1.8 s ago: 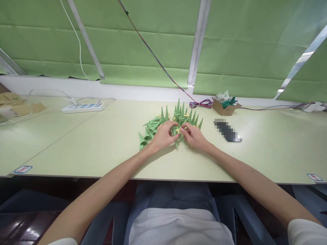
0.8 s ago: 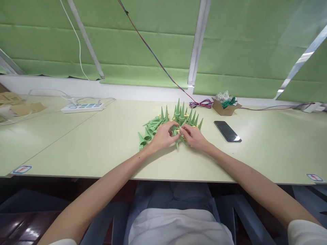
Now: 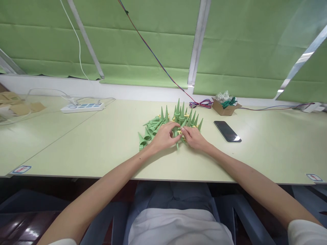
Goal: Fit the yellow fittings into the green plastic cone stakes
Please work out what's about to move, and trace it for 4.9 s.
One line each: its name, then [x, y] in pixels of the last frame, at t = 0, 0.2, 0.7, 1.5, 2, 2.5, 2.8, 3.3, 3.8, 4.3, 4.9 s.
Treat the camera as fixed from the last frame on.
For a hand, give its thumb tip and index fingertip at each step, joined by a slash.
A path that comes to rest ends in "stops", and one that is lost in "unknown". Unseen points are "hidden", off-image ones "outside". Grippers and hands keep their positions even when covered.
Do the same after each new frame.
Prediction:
green plastic cone stake: [177, 133] [177, 133] [178, 133] [178, 131] [180, 129] [180, 129] [180, 129] [180, 129] [179, 129] [178, 130] [176, 125]
small yellow fitting: [180, 132] [180, 132] [182, 131] [182, 131] [183, 131] [182, 132] [182, 132] [182, 132] [183, 132] [183, 131] [180, 124]
left hand: [181, 135]/[182, 128] [180, 135]/[182, 129] [175, 127]/[181, 126] [181, 133]/[182, 133] [181, 134]/[180, 136] [180, 134]/[179, 139] [180, 134]/[178, 139] [180, 135]/[178, 140] [181, 135]/[180, 137] [182, 135]/[181, 135] [178, 127]/[178, 125]

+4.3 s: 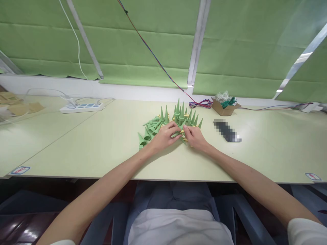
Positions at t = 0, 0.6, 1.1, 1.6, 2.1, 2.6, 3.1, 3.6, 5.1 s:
green plastic cone stake: [178, 130] [176, 125] [159, 105] [165, 104] [166, 106] stops
small yellow fitting: [182, 131] [181, 124] [164, 106] [168, 104] [169, 107] stops
green plastic cone stake: hidden hidden hidden hidden hidden hidden hidden [154, 120] [164, 114]
left hand: [182, 135]/[181, 134] [178, 127]/[178, 125] [161, 104]/[160, 107] [167, 102]/[165, 105] [168, 106]/[167, 108] [169, 106]/[167, 109] [170, 106]/[166, 108] [157, 120]/[153, 120] [165, 117]/[161, 119]
right hand: [183, 125]/[189, 136] [184, 123]/[189, 137] [177, 132]/[188, 139] [175, 135]/[187, 140] unknown

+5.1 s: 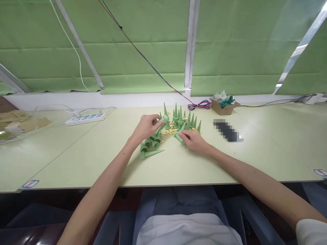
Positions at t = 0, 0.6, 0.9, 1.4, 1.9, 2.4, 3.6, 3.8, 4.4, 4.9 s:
green plastic cone stake: [163, 120] [173, 140] [171, 141] [172, 142] [172, 144] [171, 141] [170, 136] stops
small yellow fitting: hidden hidden hidden hidden [186, 141] [183, 138] [177, 140] stops
left hand: [165, 122]/[161, 124] [174, 140]/[171, 141] [177, 139]/[171, 140] [177, 139]/[171, 142] [177, 139]/[168, 143] [178, 137]/[168, 141] [177, 135]/[169, 139] [178, 135]/[169, 139] [178, 136]/[169, 140] [177, 132]/[168, 140]
right hand: [179, 134]/[189, 140] [182, 132]/[190, 139] [184, 137]/[189, 140] [190, 144]/[188, 142] [189, 142]/[188, 143] [186, 142]/[185, 142] [180, 141]/[178, 143] stops

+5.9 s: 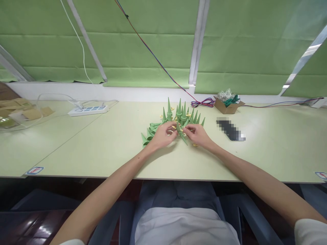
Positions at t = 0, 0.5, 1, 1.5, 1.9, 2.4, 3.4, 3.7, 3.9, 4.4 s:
left hand: [178, 131]/[181, 128] [178, 123]/[174, 136] [182, 129]/[178, 137] [183, 133]/[177, 134] [183, 134]/[181, 131] [179, 133]/[180, 130] [183, 132]/[178, 136] [182, 133]/[176, 137] [181, 134]/[178, 136] [182, 131]/[180, 131]

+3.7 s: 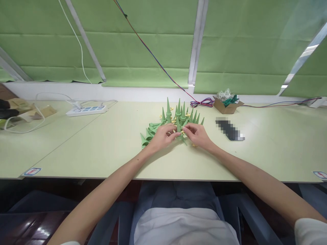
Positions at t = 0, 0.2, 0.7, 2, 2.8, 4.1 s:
green plastic cone stake: [179, 128] [179, 128] [179, 127] [183, 134] [181, 129] [180, 132]
left hand: [181, 133]/[175, 137] [181, 134]/[177, 136] [181, 131]/[180, 131] [184, 133]/[179, 140] [182, 134]/[179, 131] [183, 130]/[177, 137]

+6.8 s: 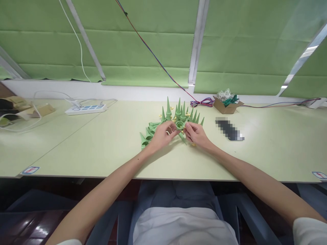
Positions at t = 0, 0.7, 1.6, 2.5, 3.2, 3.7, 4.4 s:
green plastic cone stake: [180, 126] [178, 129] [179, 129] [180, 128] [180, 133] [180, 129] [179, 128]
left hand: [182, 131]/[176, 132] [180, 124]/[182, 132] [183, 134]/[178, 137] [180, 127]/[176, 132] [181, 129]/[177, 138] [184, 135]/[174, 139] [182, 131]/[176, 133]
right hand: [186, 123]/[186, 133] [184, 126]/[185, 134] [182, 126]/[190, 137] [186, 122]/[189, 132] [184, 127]/[187, 134] [184, 125]/[191, 139] [184, 125]/[188, 136]

